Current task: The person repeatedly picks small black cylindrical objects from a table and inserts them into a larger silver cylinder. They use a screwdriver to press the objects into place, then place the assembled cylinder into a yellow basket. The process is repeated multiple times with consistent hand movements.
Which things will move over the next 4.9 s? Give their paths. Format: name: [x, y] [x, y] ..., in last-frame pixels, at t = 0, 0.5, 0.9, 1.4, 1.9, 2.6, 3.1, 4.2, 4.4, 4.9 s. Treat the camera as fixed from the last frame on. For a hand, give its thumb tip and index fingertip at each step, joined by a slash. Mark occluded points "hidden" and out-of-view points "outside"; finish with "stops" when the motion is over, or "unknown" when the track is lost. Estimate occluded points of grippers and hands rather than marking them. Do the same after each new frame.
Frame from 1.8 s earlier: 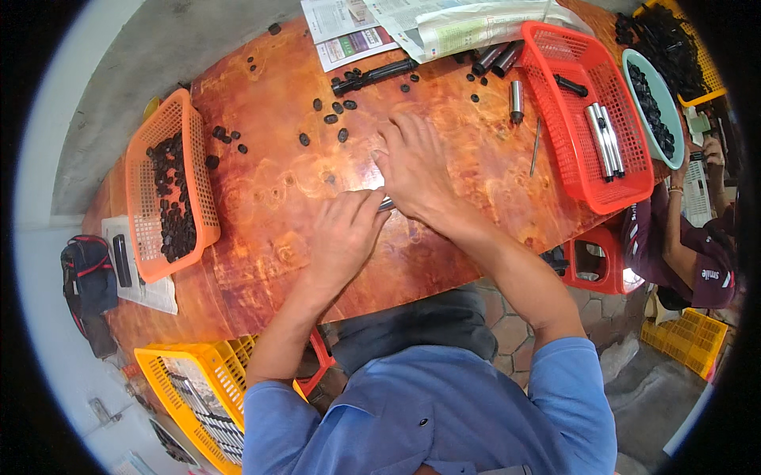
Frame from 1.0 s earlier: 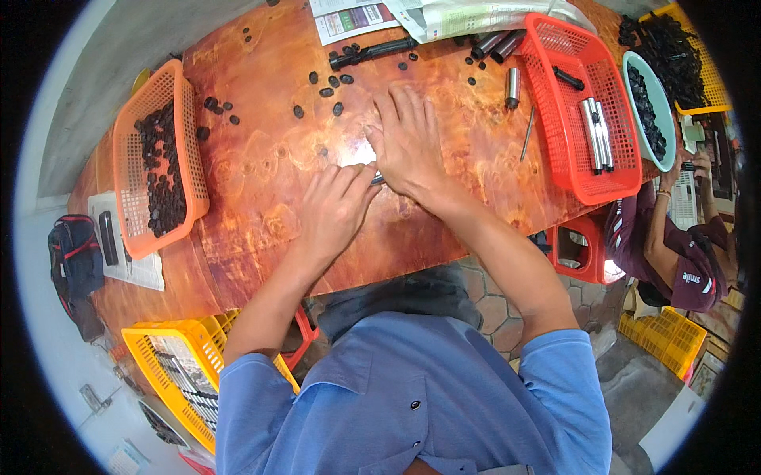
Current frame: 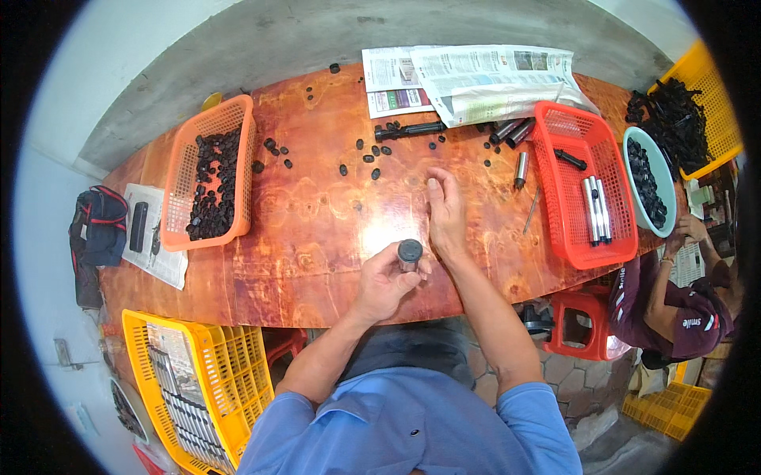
silver metal cylinder: [409, 256] [402, 227] [399, 214] [252, 235] [160, 365] [180, 376] hidden hidden hidden hidden
silver metal cylinder: hidden hidden hidden hidden hidden hidden hidden [585, 200] [588, 201] [573, 178]
left hand: [420, 274]/[423, 250] [416, 243]/[413, 218] [409, 231]/[408, 205] [269, 259]/[251, 233] [158, 361]/[146, 359] [182, 374]/[178, 375] [171, 371]/[167, 371] [394, 199]/[398, 191] [399, 212]/[402, 204] [414, 216]/[417, 193]
right hand: [431, 182]/[430, 173] [426, 186]/[424, 183] [421, 188]/[419, 183] [444, 178]/[444, 170] [435, 184]/[437, 177] [435, 189]/[437, 181] [407, 209]/[409, 201] [582, 220]/[588, 215] [573, 220]/[582, 215] [567, 198]/[574, 185]

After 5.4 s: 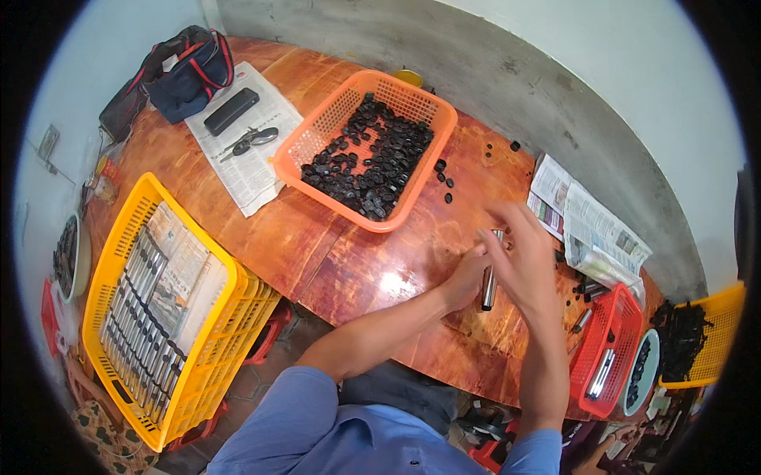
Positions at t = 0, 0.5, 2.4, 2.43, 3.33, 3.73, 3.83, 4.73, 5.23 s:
silver metal cylinder: [491, 271] [475, 233] hidden hidden [461, 233] [461, 234] [461, 234] [461, 235] [468, 236]
handful of small black caps: hidden [360, 181] [385, 151] [406, 149] [503, 246] stops
left hand: [499, 249]/[507, 248] [480, 231]/[490, 231] [457, 214]/[469, 211] [457, 212]/[469, 210] [459, 209]/[467, 205] [459, 211]/[468, 206] [457, 210]/[467, 205] [459, 211]/[468, 207] [466, 215]/[472, 211]
right hand: [478, 233]/[484, 211] [354, 200]/[365, 165] [375, 167]/[375, 155] [390, 165]/[391, 153] [488, 241]/[496, 233] [504, 246]/[515, 236] [519, 242]/[526, 231] [541, 238]/[538, 223] [515, 207]/[516, 191]

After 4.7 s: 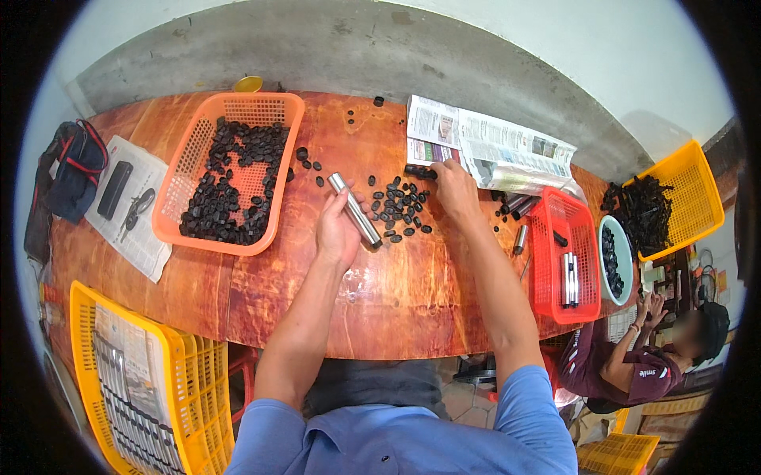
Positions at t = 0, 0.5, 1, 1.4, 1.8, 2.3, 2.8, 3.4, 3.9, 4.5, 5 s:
silver metal cylinder: [356, 211] [363, 209] [362, 209] [359, 208] [356, 206] [355, 206] [364, 212] [391, 228] [396, 234] [402, 241] [407, 243]
handful of small black caps: hidden hidden [212, 219] [222, 218] [226, 179] [403, 198] [400, 209] [406, 205] stops
left hand: [343, 189]/[353, 181] [352, 190]/[359, 184] [351, 189]/[358, 181] [343, 186]/[352, 180] [342, 186]/[351, 179] [343, 183]/[353, 178] [348, 188]/[368, 178] [388, 218]/[396, 203] [396, 225]/[400, 204] [404, 230]/[406, 213] [411, 233]/[411, 214]
right hand: [446, 181]/[437, 168] [397, 163]/[392, 147] [235, 237]/[209, 216] [238, 233]/[223, 227] [233, 188]/[227, 188] [400, 195]/[397, 189] [389, 234]/[399, 201] [440, 234]/[445, 224] [436, 236]/[437, 230] [435, 238]/[435, 227] [437, 243]/[440, 230]

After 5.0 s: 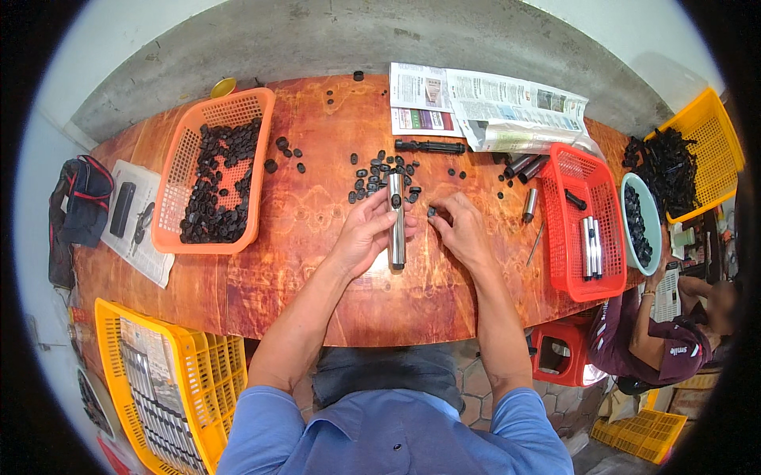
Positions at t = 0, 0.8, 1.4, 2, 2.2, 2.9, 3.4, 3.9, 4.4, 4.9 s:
silver metal cylinder: [396, 221] [406, 232] [396, 241] [399, 261] [405, 257] [411, 255] [413, 262] [416, 268] [417, 270] [414, 274]
small black oval cap: [432, 213] [410, 215] hidden hidden hidden hidden hidden hidden hidden hidden
left hand: [397, 210]/[400, 189] [409, 222]/[414, 197] [395, 211]/[411, 220] [407, 225]/[416, 238] [411, 231]/[417, 239] [421, 267]/[425, 246] [416, 271]/[423, 251] [418, 278]/[423, 259] [416, 282]/[423, 265] [416, 286]/[419, 267]
right hand: [434, 217]/[436, 202] [419, 222]/[417, 207] [420, 209]/[420, 191] [417, 214]/[407, 209] [425, 220]/[413, 211] [442, 251]/[436, 241] [442, 264]/[440, 252] [445, 272]/[445, 262] [432, 237]/[439, 225] [426, 230]/[438, 205]

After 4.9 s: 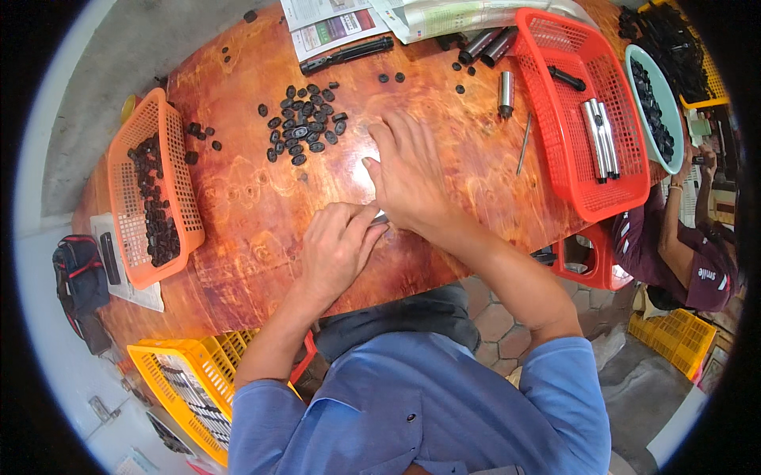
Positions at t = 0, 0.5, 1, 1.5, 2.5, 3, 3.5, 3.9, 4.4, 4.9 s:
silver metal cylinder: [371, 220] [370, 217] [363, 239] [375, 254] [174, 385] [190, 383] [203, 385] hidden hidden hidden
silver metal cylinder: hidden hidden hidden hidden hidden hidden hidden hidden [602, 154] [591, 128]
left hand: [380, 230]/[373, 210] [381, 226]/[375, 208] [360, 245]/[378, 209] [377, 290]/[387, 239] [179, 388]/[162, 376] [190, 374]/[181, 372] [201, 381]/[198, 382] [179, 382]/[171, 379] [267, 233]/[265, 224] [313, 154]/[316, 147]
right hand: [372, 161]/[377, 126] [369, 160]/[381, 122] [408, 131]/[401, 122] [404, 136]/[402, 130] [421, 112]/[420, 103] [417, 115]/[417, 105] [415, 126]/[416, 113] [395, 150]/[394, 142] [442, 131]/[444, 115] [588, 112]/[590, 105]

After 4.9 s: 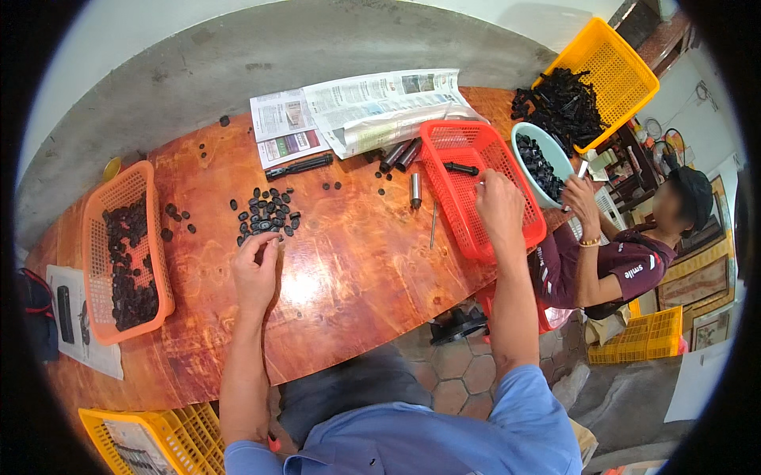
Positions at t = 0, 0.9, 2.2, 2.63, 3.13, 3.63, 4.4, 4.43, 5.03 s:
silver metal cylinder: [485, 199] [474, 171] [249, 240] [276, 245] [286, 250] [292, 255] [287, 266] [286, 267] [291, 278]
small black oval cap: hidden hidden [303, 213] [319, 213] [327, 223] [325, 223] [286, 245] [285, 246] hidden
left hand: [275, 242]/[277, 237] [291, 255]/[295, 245] [242, 231]/[251, 220] [272, 236]/[280, 225] [284, 240]/[289, 228] [289, 243]/[298, 231] [285, 244]/[298, 232] [285, 244]/[297, 234] [294, 254]/[312, 254]
right hand: [481, 188]/[482, 183] [472, 198]/[480, 182] [314, 211]/[313, 204] [324, 211]/[323, 204] [330, 227]/[323, 210] [329, 228]/[332, 215] [298, 253]/[293, 239] [297, 254]/[291, 240] [299, 246]/[296, 230]

